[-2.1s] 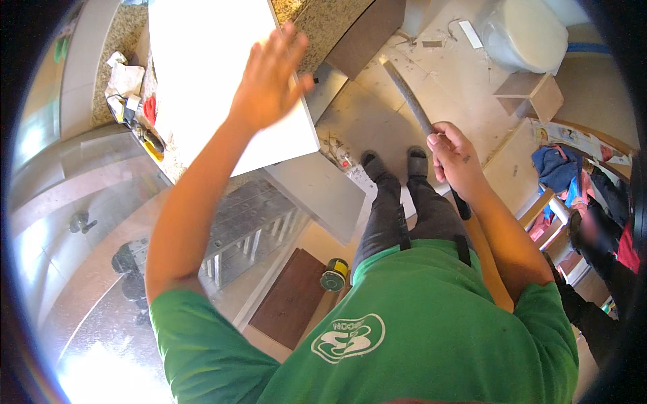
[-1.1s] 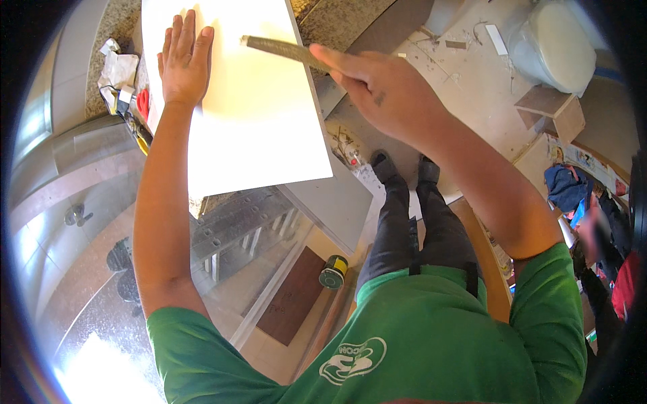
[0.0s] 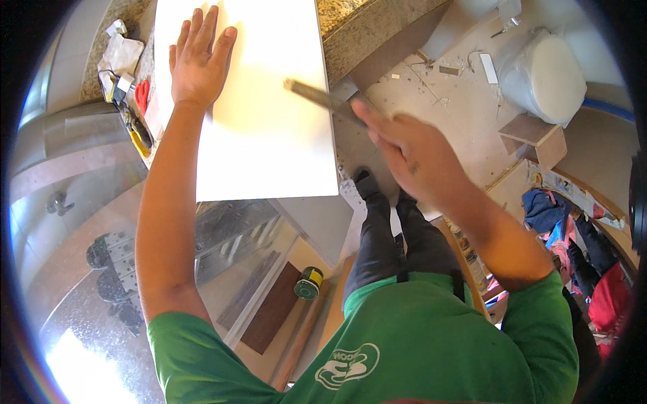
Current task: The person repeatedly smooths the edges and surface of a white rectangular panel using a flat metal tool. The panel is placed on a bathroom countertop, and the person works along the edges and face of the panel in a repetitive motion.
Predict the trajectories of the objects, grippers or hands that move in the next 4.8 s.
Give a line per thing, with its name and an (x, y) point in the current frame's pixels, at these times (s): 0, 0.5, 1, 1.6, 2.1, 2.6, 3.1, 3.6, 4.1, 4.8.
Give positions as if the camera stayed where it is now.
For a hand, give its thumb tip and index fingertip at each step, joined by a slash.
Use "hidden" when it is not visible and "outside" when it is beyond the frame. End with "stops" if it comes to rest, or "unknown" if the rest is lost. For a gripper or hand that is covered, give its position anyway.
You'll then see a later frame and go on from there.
flat metal file with black handle: (346, 111) (358, 47) (326, 22) (340, 33) (349, 37) (361, 49) (348, 28) (338, 25) (336, 32) (331, 24)
right hand: (373, 125)/(352, 92) (378, 66)/(359, 37) (371, 53)/(335, 25) (378, 57)/(344, 33) (377, 60)/(347, 32) (384, 67)/(357, 38) (368, 45)/(341, 21) (370, 47)/(336, 21) (371, 62)/(339, 31) (357, 48)/(328, 24)

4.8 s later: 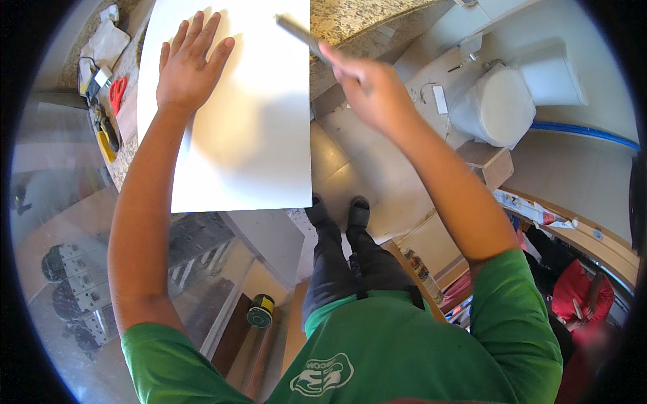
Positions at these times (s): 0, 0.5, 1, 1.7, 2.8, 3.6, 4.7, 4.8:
white rectangular panel: (231, 65) (231, 65) (231, 65) (231, 65) (231, 65) (231, 65) (211, 40) (212, 42)
flat metal file with black handle: (319, 50) (383, 198) (413, 215) (426, 233) (451, 241) (444, 257) (455, 236) (454, 236)
left hand: (231, 44)/(216, 15) (252, 38)/(228, 2) (305, 131)/(316, 83) (305, 23)/outside (412, 234)/(457, 221) (399, 224)/(437, 198) (245, 170)/(252, 160) (238, 176)/(246, 166)
right hand: (337, 75)/(317, 50) (397, 225)/(392, 201) (417, 236)/(419, 214) (427, 252)/(434, 229) (445, 252)/(443, 247) (439, 267)/(434, 262) (448, 251)/(448, 250) (447, 253)/(446, 250)

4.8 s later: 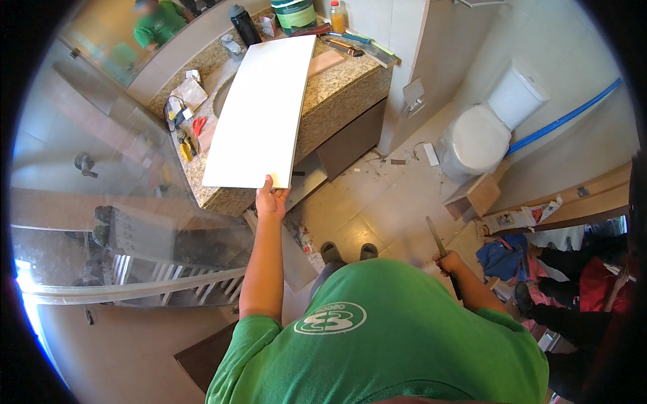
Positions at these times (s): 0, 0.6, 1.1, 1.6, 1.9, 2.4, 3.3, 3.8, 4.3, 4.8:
white rectangular panel: (260, 103) (264, 111) (264, 116) stops
flat metal file with black handle: (440, 246) (437, 248) (432, 240) (433, 241) (429, 234) (419, 223) (397, 199) (324, 159) (314, 173) (310, 178)
left hand: (266, 174)/(271, 175) (257, 196)/(263, 195) (248, 207)/(258, 201) (337, 256)/(339, 262) (351, 243)/(350, 239) (326, 231)/(338, 235) (268, 115)/(262, 114) (277, 113)/(265, 98) unknown
right hand: (436, 263)/(435, 261) (438, 265)/(436, 265) (431, 252)/(433, 253) (437, 253)/(438, 254) (428, 252)/(432, 255) (422, 268)/(425, 274) (397, 217)/(396, 209) (336, 180)/(331, 160) (332, 194)/(321, 171) (332, 201)/(319, 178)

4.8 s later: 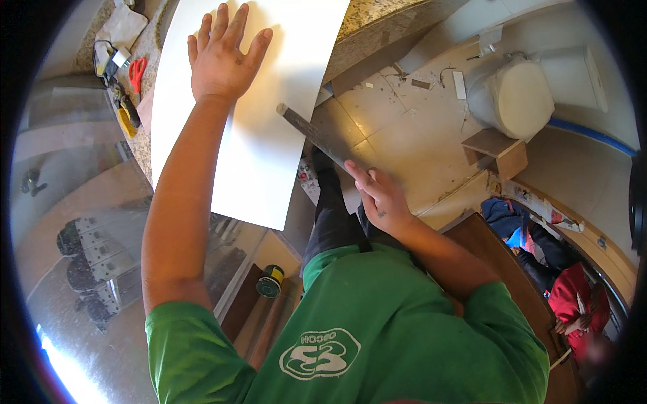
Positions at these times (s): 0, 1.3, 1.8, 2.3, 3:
flat metal file with black handle: (332, 153) (358, 80) (364, 116) (354, 84) (349, 138)
right hand: (363, 188)/(350, 162) (373, 112)/(368, 84) (381, 154)/(374, 128) (368, 123)/(364, 97) (363, 164)/(358, 137)

